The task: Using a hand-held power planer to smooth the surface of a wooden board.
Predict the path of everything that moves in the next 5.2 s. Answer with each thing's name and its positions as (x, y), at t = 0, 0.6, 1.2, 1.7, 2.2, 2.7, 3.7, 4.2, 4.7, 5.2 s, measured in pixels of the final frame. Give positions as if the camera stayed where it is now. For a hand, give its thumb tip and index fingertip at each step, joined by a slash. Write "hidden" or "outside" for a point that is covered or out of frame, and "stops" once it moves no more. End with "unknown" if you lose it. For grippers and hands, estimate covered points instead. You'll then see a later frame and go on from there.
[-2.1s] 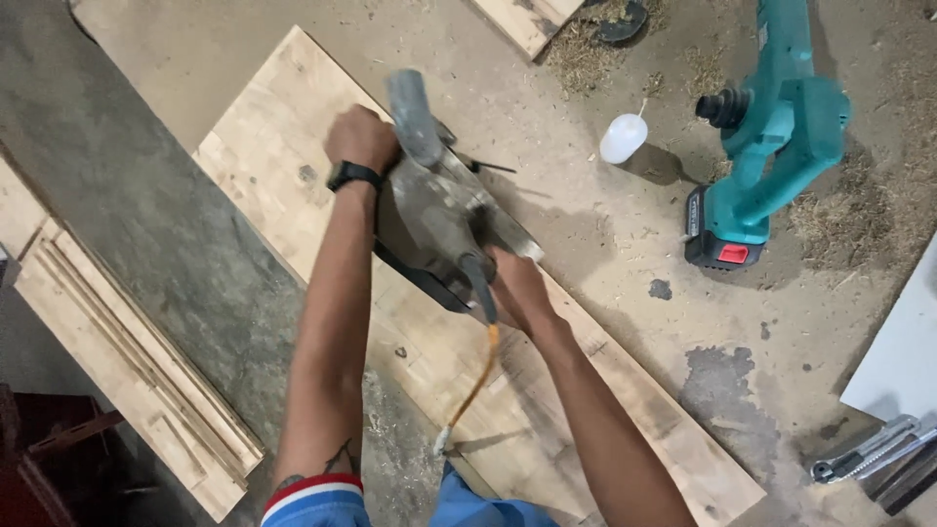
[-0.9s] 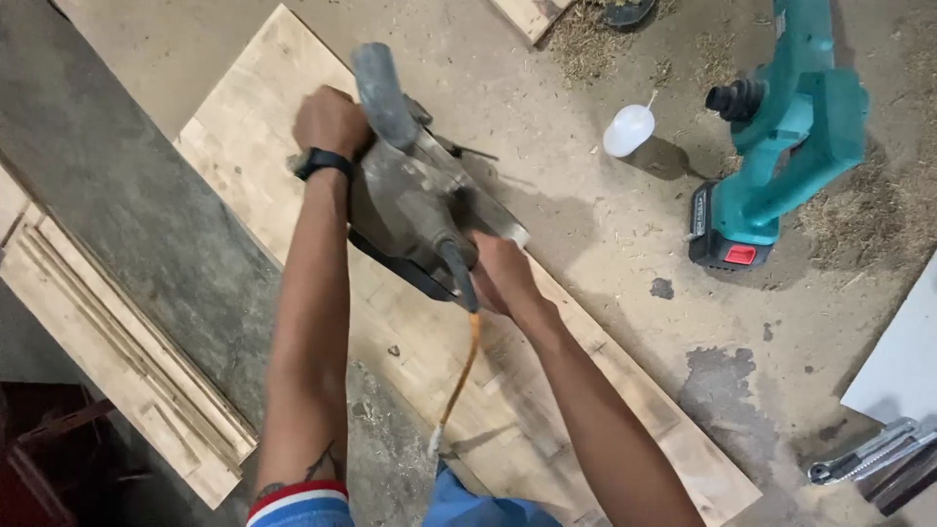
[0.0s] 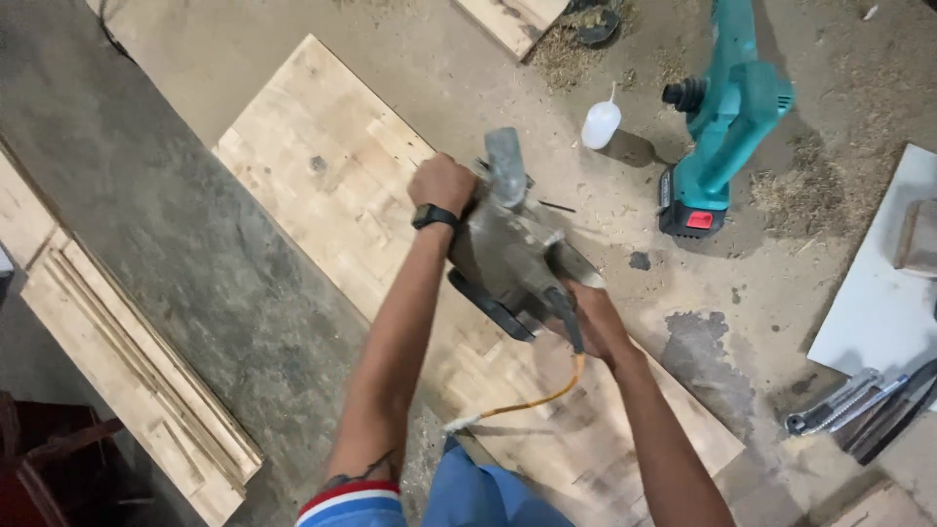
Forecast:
grey electric hand planer: (509, 255) (477, 287) (405, 322) (362, 321) (366, 270) (399, 229) (467, 185) (470, 204) (449, 227) (426, 252)
left hand: (454, 175)/(458, 182) (425, 202)/(428, 206) (351, 253)/(358, 256) (319, 251)/(324, 264) (314, 204)/(319, 216) (345, 159)/(350, 170) (419, 112)/(418, 116) (423, 125)/(421, 128) (402, 148)/(409, 156) (380, 173)/(385, 179)
right hand: (565, 302)/(558, 288) (520, 313)/(510, 332) (436, 370)/(447, 365) (406, 369)/(405, 359) (403, 311)/(407, 321) (441, 267)/(439, 272) (487, 253)/(488, 233) (495, 269)/(497, 255) (476, 285)/(484, 279) (463, 297)/(466, 291)

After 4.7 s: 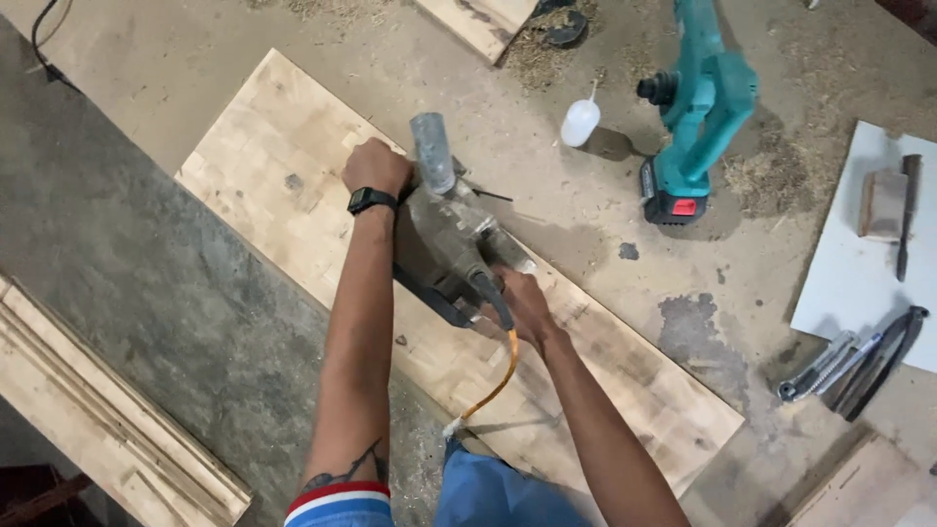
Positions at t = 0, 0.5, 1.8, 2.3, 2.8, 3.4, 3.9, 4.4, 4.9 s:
grey electric hand planer: (444, 237) (421, 264) (347, 331) (360, 305) (393, 265) (440, 219) (483, 221) (494, 241) (432, 278)
left hand: (388, 161)/(395, 169) (365, 188)/(370, 193) (284, 266)/(285, 288) (296, 241)/(302, 260) (333, 195)/(342, 206) (381, 144)/(383, 149) (434, 140)/(433, 146) (446, 158)/(441, 167) (377, 197)/(381, 200)
right hand: (478, 293)/(484, 286) (465, 307)/(465, 300) (404, 356)/(392, 345) (420, 331)/(407, 322) (443, 301)/(437, 293) (477, 245)/(469, 257) (528, 260)/(502, 268) (512, 306)/(524, 295) (454, 327)/(468, 326)

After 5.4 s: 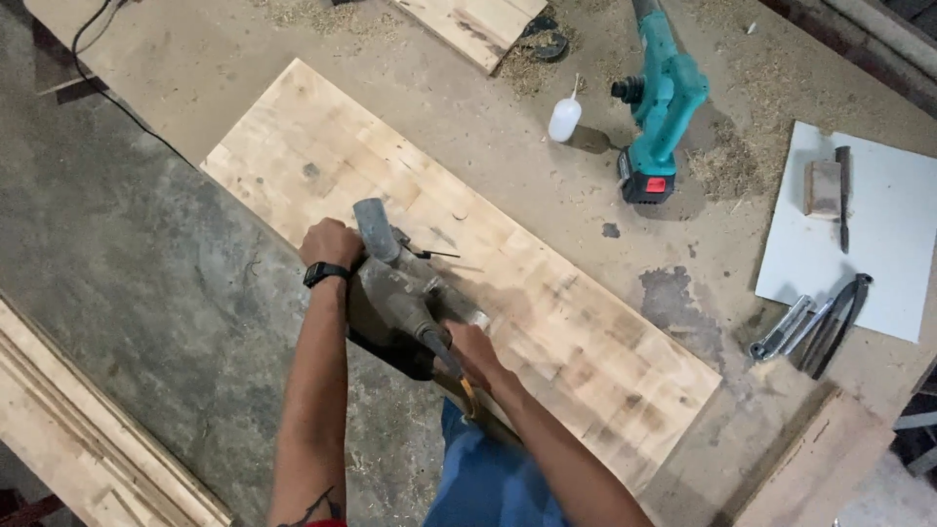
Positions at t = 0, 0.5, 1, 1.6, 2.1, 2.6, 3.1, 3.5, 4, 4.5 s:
grey electric hand planer: (398, 300) (403, 326) (466, 286) (537, 246) (535, 269) (487, 313) (467, 353) (463, 377) (489, 369) (522, 318)
left hand: (348, 235)/(353, 245) (350, 258)/(354, 272) (420, 223)/(417, 228) (490, 173)/(488, 179) (492, 192)/(487, 199) (404, 402)/(386, 386) outside (424, 315)/(408, 292) (438, 306)/(438, 309) (473, 254)/(467, 256)
right hand: (441, 330)/(450, 338) (446, 362)/(453, 372) (501, 326)/(501, 330) (563, 308)/(568, 303) (569, 308)/(566, 318) (529, 348)/(520, 356) (506, 409)/(504, 390) (514, 409)/(516, 413) (541, 408)/(533, 402) (569, 358)/(558, 350)

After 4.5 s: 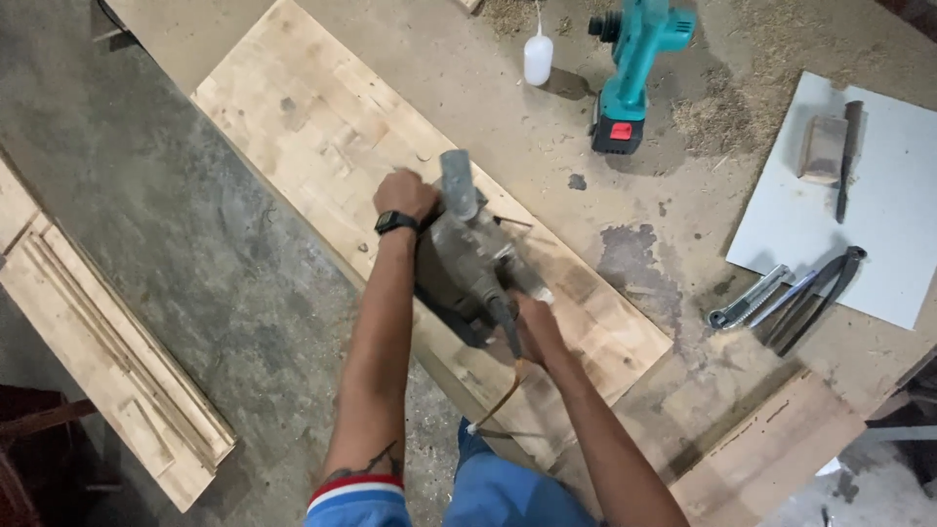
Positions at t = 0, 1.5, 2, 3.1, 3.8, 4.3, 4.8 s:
grey electric hand planer: (467, 261) (527, 234) (485, 278) (443, 325) (501, 285) (575, 249) (574, 272)
left hand: (423, 191)/(420, 195) (484, 154)/(484, 161) (436, 197)/(437, 202) (381, 256)/(388, 259) (449, 207)/(452, 213) (532, 169)/(528, 170) (533, 190)/(530, 197)
right hand: (506, 304)/(502, 297) (540, 301)/(551, 291) (508, 329)/(513, 331) (476, 391)/(484, 353) (533, 333)/(533, 330) (594, 324)/(593, 302) (591, 339)/(600, 335)

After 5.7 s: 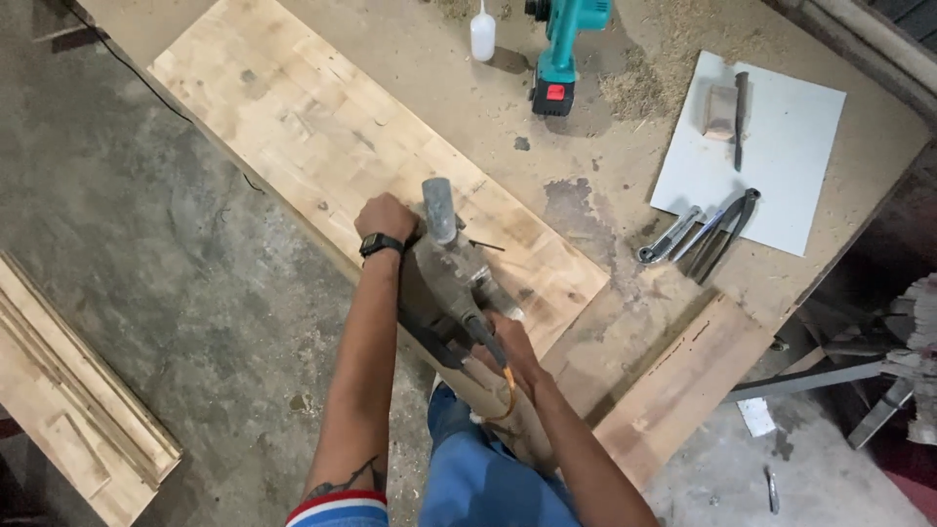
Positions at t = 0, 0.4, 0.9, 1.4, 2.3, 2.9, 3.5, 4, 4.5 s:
grey electric hand planer: (444, 285) (460, 346) (461, 348) (445, 321) (514, 232) (550, 229) (514, 230) (484, 253) (456, 281)
left hand: (405, 211)/(399, 218) (413, 275)/(409, 282) (408, 276)/(411, 283) (407, 254)/(404, 261) (468, 161)/(464, 166) (503, 153)/(507, 162) (463, 164)/(462, 170) (431, 184)/(430, 189) (403, 215)/(406, 221)
right hand: (478, 317)/(475, 322) (501, 392)/(498, 389) (492, 398)/(502, 400) (487, 358)/(491, 365) (562, 278)/(543, 269) (574, 288)/(580, 290) (541, 282)/(551, 279) (525, 282)/(516, 290) (494, 316)/(497, 324)

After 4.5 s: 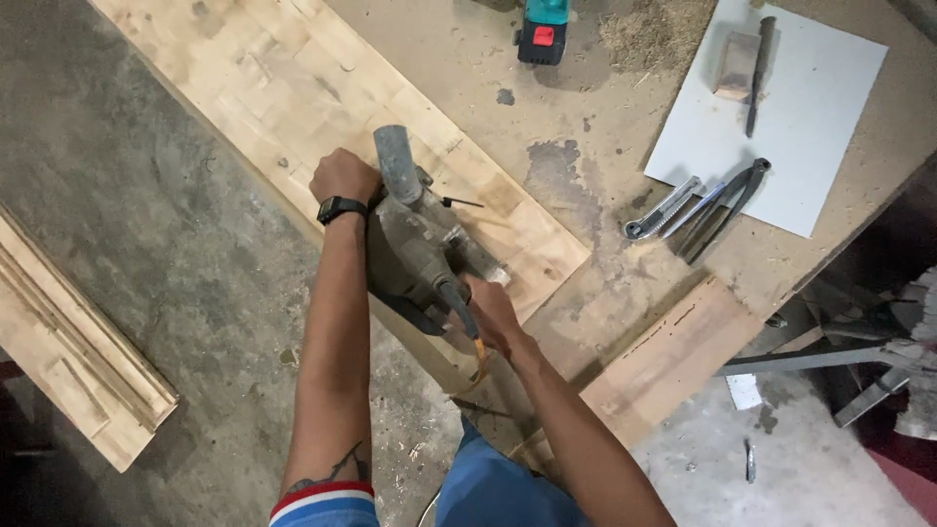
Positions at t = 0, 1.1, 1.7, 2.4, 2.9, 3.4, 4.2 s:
grey electric hand planer: (414, 249) (418, 322) (471, 295) (554, 242) (512, 194) (460, 149) (460, 133)
left hand: (357, 173)/(362, 179) (364, 243)/(368, 261) (425, 213)/(425, 224) (514, 152)/(508, 162) (471, 120)/(461, 125) (401, 62)/(394, 67) (393, 48)/(388, 58)
right hand: (452, 288)/(458, 296) (466, 365)/(462, 366) (504, 353)/(499, 334) (578, 301)/(577, 312) (545, 256)/(539, 256) (503, 201)/(509, 207) (500, 180)/(507, 188)

